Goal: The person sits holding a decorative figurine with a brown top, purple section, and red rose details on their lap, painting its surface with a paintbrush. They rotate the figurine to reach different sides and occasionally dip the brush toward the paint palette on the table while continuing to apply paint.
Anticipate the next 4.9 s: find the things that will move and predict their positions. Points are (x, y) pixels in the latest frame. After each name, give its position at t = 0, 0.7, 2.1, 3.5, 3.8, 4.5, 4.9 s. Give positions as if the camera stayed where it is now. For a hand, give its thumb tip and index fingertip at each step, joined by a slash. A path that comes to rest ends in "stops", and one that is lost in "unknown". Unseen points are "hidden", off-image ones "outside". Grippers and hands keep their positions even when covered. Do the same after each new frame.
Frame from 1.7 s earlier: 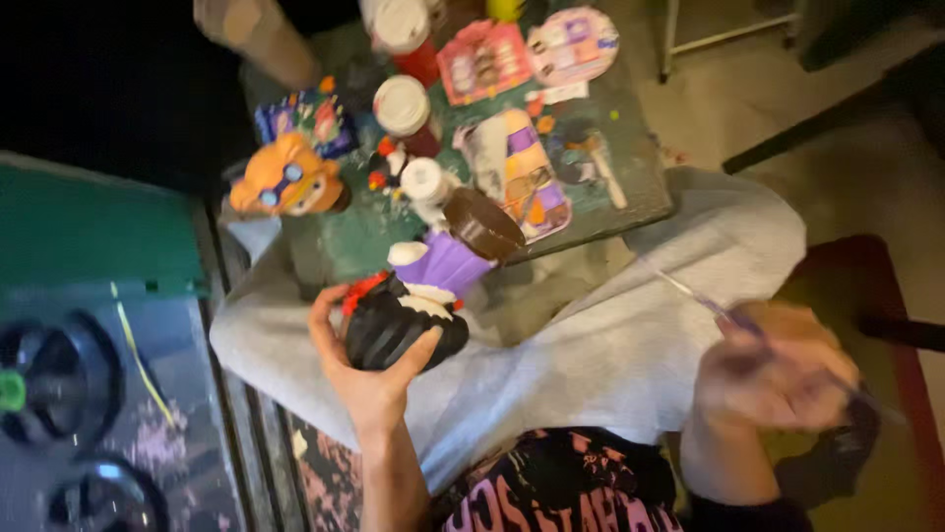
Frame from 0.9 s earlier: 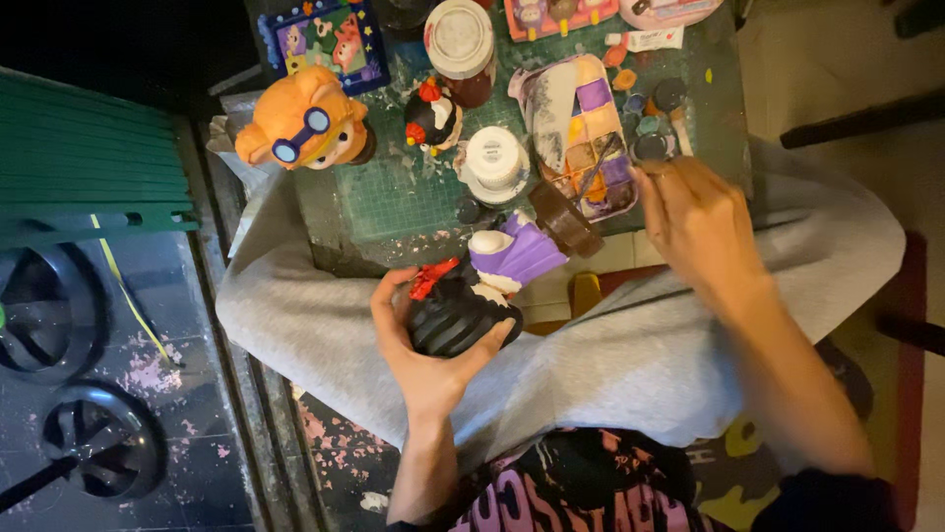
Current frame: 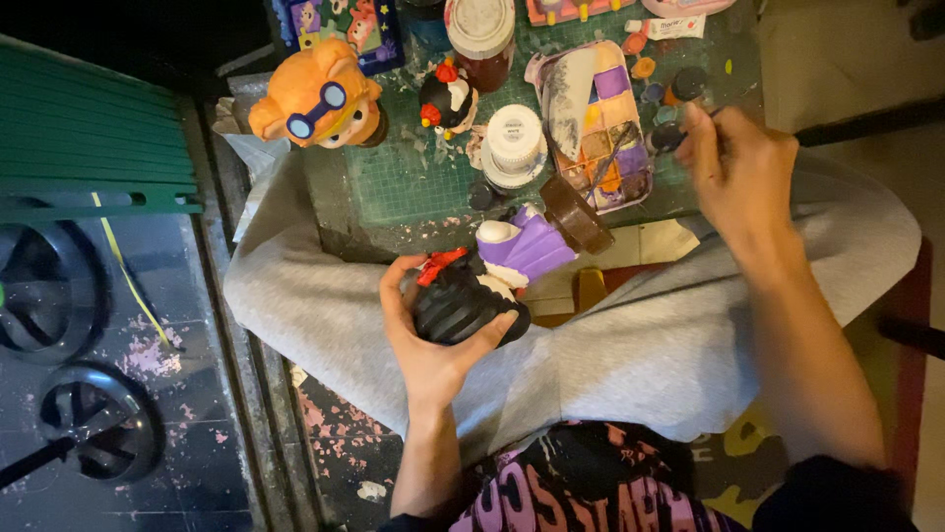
purple figurine with black hair, red roses and brown base: (505, 266) (510, 269) (572, 300) (580, 317) stops
thin blue paintbrush: (701, 133) (702, 146) (771, 446) (816, 397) (831, 407) (842, 407) (838, 411)
left hand: (510, 319)/(426, 255) (504, 317)/(433, 253) (517, 341)/(502, 277) (506, 331)/(499, 349) (502, 332)/(498, 344) (497, 334)/(513, 320) (497, 331)/(498, 338)
right hand: (692, 111)/(691, 139) (701, 125)/(697, 146) (767, 453)/(764, 415) (875, 414)/(815, 392) (889, 416)/(834, 392) (891, 432)/(835, 398) (879, 427)/(817, 389)

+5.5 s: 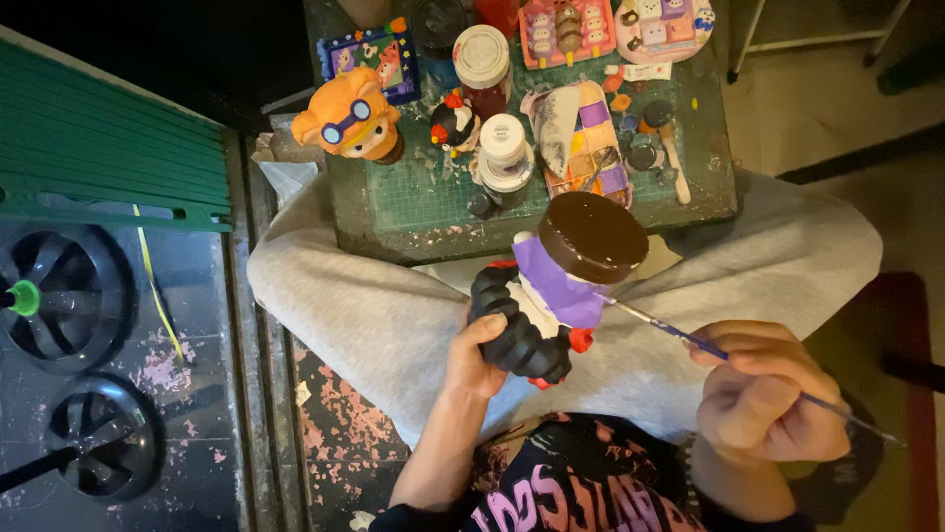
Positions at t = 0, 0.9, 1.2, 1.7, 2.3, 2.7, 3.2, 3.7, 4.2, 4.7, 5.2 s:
purple figurine with black hair, red roses and brown base: (555, 290) (547, 284) (547, 285) (549, 286) (544, 282) (547, 282) (565, 300) (590, 318) (610, 316) (609, 319) (601, 319)
thin blue paintbrush: (750, 369) (708, 401) (716, 401) (718, 399) (702, 395) (690, 393) (705, 216) (651, 212) (662, 214) (614, 216) (594, 209)
left hand: (497, 322)/(501, 307) (514, 339)/(469, 265) (513, 340)/(470, 266) (516, 341)/(470, 266) (510, 334)/(469, 263) (502, 328)/(480, 267) (503, 314)/(504, 323) (513, 310)/(526, 279) (601, 383)/(542, 234) (637, 375)/(587, 234) (627, 372)/(586, 245)
right hand: (782, 377)/(749, 352) (698, 401)/(698, 377) (718, 399)/(708, 375) (726, 398)/(719, 376) (698, 398)/(696, 375) (695, 384)/(691, 378) (746, 266)/(703, 244) (706, 237)/(655, 230) (682, 217)/(637, 220) (621, 220)/(593, 220) (601, 211)/(574, 212)

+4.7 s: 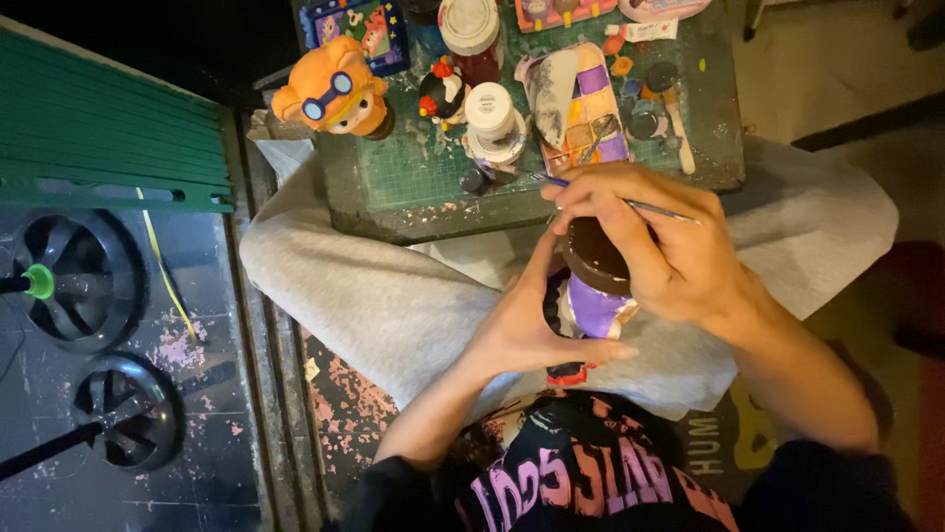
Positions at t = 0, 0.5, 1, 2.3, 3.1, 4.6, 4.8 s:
purple figurine with black hair, red roses and brown base: (592, 300) (584, 300) (557, 299) (547, 312) stops
thin blue paintbrush: (594, 192) (572, 185) (775, 370) (744, 295) (737, 307) (729, 298) (728, 298)
left hand: (621, 357)/(575, 210) (614, 353)/(575, 221) (581, 351)/(536, 208) (542, 378)/(568, 284) (546, 370)/(550, 263) (565, 372)/(545, 248) (568, 368)/(546, 243)
right hand: (600, 196)/(573, 196) (578, 187)/(552, 188) (869, 416)/(805, 375) (758, 280)/(721, 285) (757, 308)/(728, 299) (768, 297)/(729, 292) (755, 301)/(723, 292)

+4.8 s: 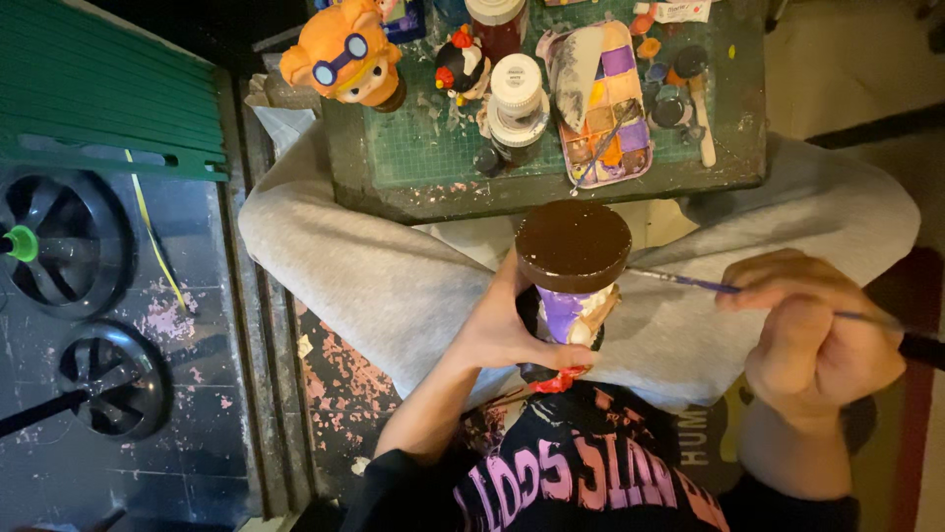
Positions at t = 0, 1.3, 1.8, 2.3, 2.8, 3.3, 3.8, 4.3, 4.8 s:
purple figurine with black hair, red roses and brown base: (569, 299) (566, 281) (565, 276) stops
thin blue paintbrush: (771, 299) (750, 320) (738, 340) (732, 335) (720, 339) (710, 327) (749, 309) (745, 320) (748, 303)
left hand: (587, 362)/(569, 230) (599, 331)/(517, 191) (604, 318)/(495, 189) (596, 312)/(484, 193) stops
right hand: (804, 304)/(763, 292) (767, 311)/(731, 304) (749, 320)/(711, 315) (743, 332)/(723, 313) (730, 334)/(707, 318) (721, 320)/(697, 303) (762, 305)/(724, 294) (762, 297)/(717, 304) (757, 293)/(721, 293)

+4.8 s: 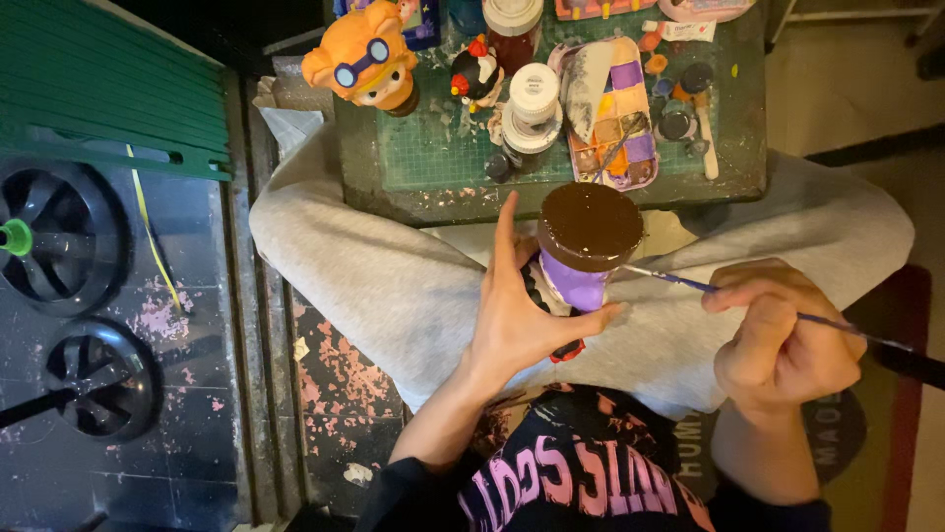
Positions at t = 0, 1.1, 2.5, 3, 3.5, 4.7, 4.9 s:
purple figurine with black hair, red roses and brown base: (577, 273) (577, 290) (575, 316) (578, 318) (573, 317) (565, 327) (562, 326)
thin blue paintbrush: (762, 304) (769, 286) (770, 355) (782, 347) (779, 355) (785, 337) (782, 332)
left hand: (611, 313)/(505, 191) (613, 336)/(563, 212) (569, 377)/(601, 285) (564, 385)/(606, 292) (562, 382)/(582, 274) (546, 393)/(595, 286) (538, 392)/(604, 291)
right hand: (773, 294)/(735, 295) (787, 269)/(737, 280) (765, 336)/(733, 327) (788, 327)/(747, 320) (785, 333)/(745, 333) (808, 338)/(756, 320) (805, 316)/(756, 314)

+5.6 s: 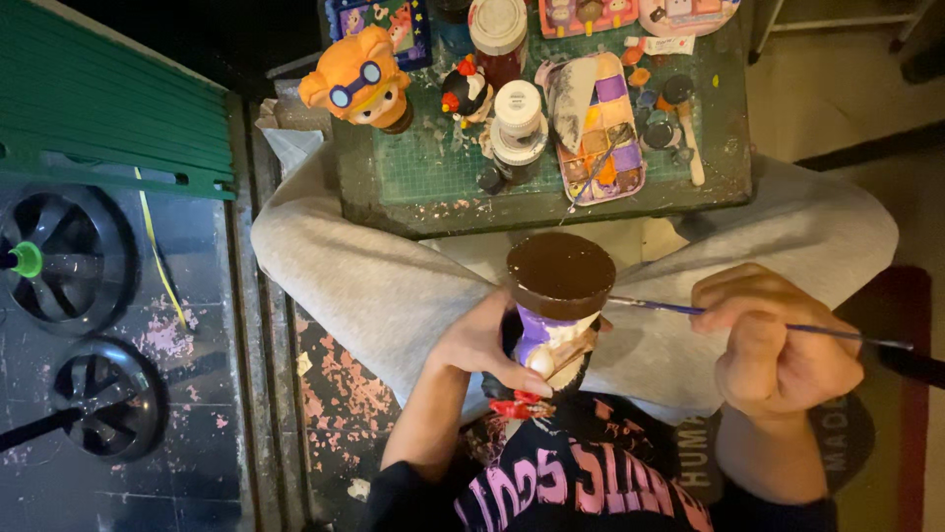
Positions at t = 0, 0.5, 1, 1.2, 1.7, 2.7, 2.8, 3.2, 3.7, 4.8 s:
purple figurine with black hair, red roses and brown base: (552, 327) (556, 310) (554, 302) (556, 300) (550, 293) stops
thin blue paintbrush: (756, 321) (719, 371) (688, 385) (688, 388) (666, 367) (680, 352) (686, 343) (652, 371) (655, 372) (657, 357)
left hand: (538, 395)/(574, 303) (576, 369)/(561, 249) (582, 349)/(533, 224) (583, 346)/(522, 228) (573, 339)/(503, 222) (572, 335)/(486, 218) (571, 334)/(484, 219) (572, 334)/(484, 220) (571, 337)/(487, 219) (568, 339)/(492, 222)
right hand: (761, 324)/(720, 316) (719, 356)/(695, 344) (677, 373)/(670, 356) (681, 378)/(672, 359) (656, 353)/(654, 347) (684, 340)/(672, 328) (675, 330)/(667, 322) (634, 358)/(631, 349) (633, 361)/(630, 359) (646, 359)/(627, 341)

